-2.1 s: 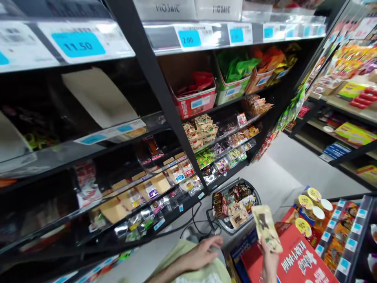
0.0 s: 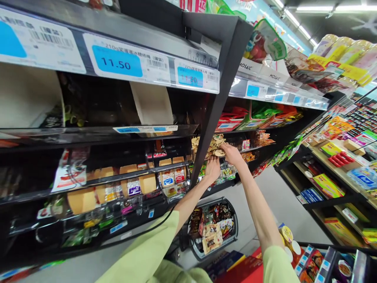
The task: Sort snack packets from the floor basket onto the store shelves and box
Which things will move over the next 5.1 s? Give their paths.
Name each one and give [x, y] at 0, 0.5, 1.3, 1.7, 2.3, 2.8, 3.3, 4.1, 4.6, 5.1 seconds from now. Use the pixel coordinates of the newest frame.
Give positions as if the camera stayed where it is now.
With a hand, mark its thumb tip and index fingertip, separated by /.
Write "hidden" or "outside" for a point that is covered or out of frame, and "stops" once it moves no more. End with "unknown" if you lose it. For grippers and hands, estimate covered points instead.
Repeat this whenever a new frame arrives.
left hand: [218, 166]/[218, 156] [218, 163]/[218, 158] [217, 162]/[221, 156] [216, 162]/[218, 157] [217, 164]/[220, 159] [217, 164]/[217, 163] [220, 174]/[219, 172] [161, 282]/[172, 282] outside outside
right hand: [227, 152]/[219, 149] [228, 152]/[221, 148] [229, 153]/[225, 150] [222, 154]/[224, 156] [221, 156]/[221, 154] [220, 157]/[218, 158] [217, 154]/[215, 156] [253, 244]/[255, 235] unknown

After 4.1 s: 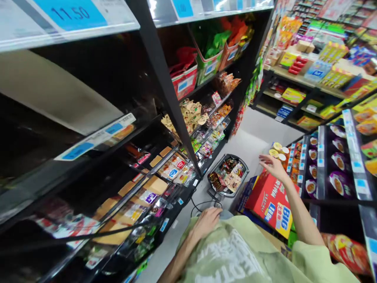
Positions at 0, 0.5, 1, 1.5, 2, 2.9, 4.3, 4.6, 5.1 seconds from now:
bunch of white and green snack packets: hidden [260, 255] [260, 255] [260, 255] [255, 260] outside outside outside outside
left hand: [218, 217]/[224, 213] [200, 245]/[208, 241] [205, 253]/[212, 253] outside [244, 280]/[254, 274] outside outside outside [243, 258]/[246, 263]
right hand: [260, 162]/[259, 157] outside [255, 273]/[258, 271] [252, 274]/[250, 271] outside outside outside outside outside

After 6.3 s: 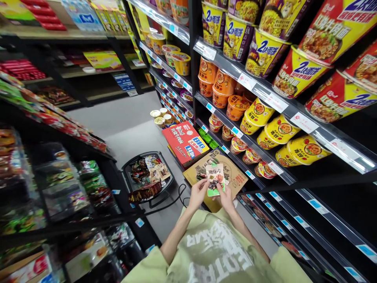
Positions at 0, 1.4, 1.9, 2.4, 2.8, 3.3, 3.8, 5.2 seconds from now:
bunch of white and green snack packets: [215, 179] [216, 189] [218, 187] [219, 185] [210, 185] [217, 180] [219, 184] [217, 185]
left hand: [210, 182]/[211, 181] [216, 191]/[214, 181] [202, 185]/[204, 180] [198, 179]/[203, 180] [207, 175]/[210, 170] [203, 178]/[202, 179] [200, 177]/[201, 182] [198, 179]/[204, 169]
right hand: [218, 184]/[214, 184] [221, 185]/[221, 181] unknown

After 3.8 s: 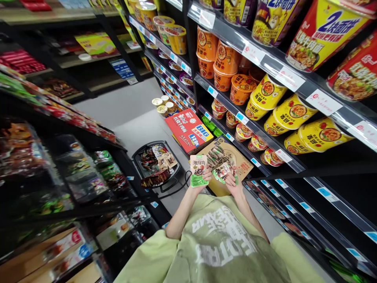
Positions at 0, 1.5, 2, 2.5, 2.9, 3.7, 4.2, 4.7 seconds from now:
bunch of white and green snack packets: [223, 172] [221, 172] [218, 173] [215, 169] [216, 167] [214, 167] [217, 168] [222, 168]
left hand: [204, 165]/[205, 170] [203, 167]/[209, 157] [206, 165]/[209, 167] [209, 161]/[212, 161] [211, 162]/[210, 154] [211, 166]/[208, 162] [206, 166]/[201, 161] [199, 160]/[197, 159]
right hand: [233, 169]/[228, 168] [220, 173]/[224, 169] [223, 177]/[225, 173] [215, 177]/[222, 164] [214, 175]/[216, 169] [221, 170]/[222, 167] [235, 167]/[235, 166] [231, 167]/[231, 166]

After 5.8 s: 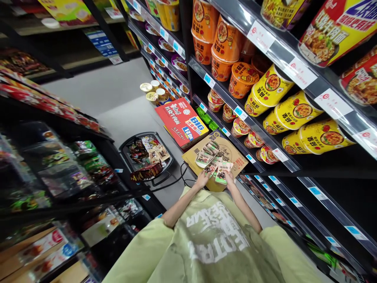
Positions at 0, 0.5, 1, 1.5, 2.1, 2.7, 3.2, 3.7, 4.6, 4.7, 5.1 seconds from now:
bunch of white and green snack packets: [221, 172] [215, 168] [212, 169] [212, 169] [214, 168] [209, 165] [212, 163] stops
left hand: [213, 171]/[210, 171] [208, 170]/[208, 171] [201, 156]/[204, 151] [200, 160]/[204, 160] [205, 156]/[207, 157] [205, 154]/[208, 157] [211, 152]/[215, 152] [210, 160]/[212, 156] [206, 162]/[202, 158] [204, 161]/[200, 157] [207, 158]/[205, 154]

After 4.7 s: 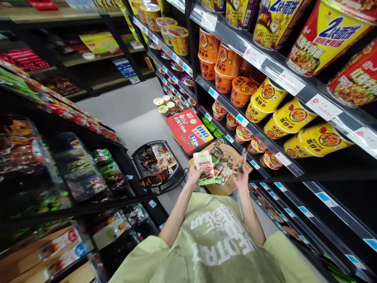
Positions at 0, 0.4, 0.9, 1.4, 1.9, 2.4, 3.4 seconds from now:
bunch of white and green snack packets: [215, 169] [217, 169] [211, 170] [217, 166] [213, 169] [213, 170] [221, 177]
left hand: [208, 165]/[204, 162] [210, 162]/[209, 159] [204, 162]/[199, 161] [191, 159]/[192, 159] [209, 166]/[207, 162] [208, 168]/[204, 163] [215, 171]/[216, 170]
right hand: [239, 165]/[238, 163] [219, 170]/[220, 167] [215, 171]/[218, 168] [229, 166]/[230, 163] [214, 170]/[219, 164] [217, 170]/[219, 167] [217, 184]/[221, 175]

